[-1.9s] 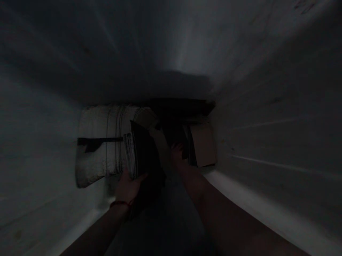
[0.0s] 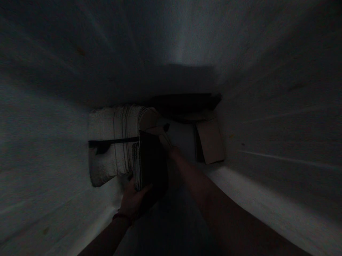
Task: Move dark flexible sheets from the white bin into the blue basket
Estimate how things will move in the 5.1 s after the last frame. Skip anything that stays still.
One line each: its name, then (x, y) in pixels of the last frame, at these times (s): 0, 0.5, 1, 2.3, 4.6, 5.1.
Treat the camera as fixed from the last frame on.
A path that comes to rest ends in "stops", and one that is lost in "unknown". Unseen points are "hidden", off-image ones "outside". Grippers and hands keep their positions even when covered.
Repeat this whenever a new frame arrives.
stack of dark flexible sheets: hidden (155, 184) (169, 159) (166, 164) (157, 169) (159, 167)

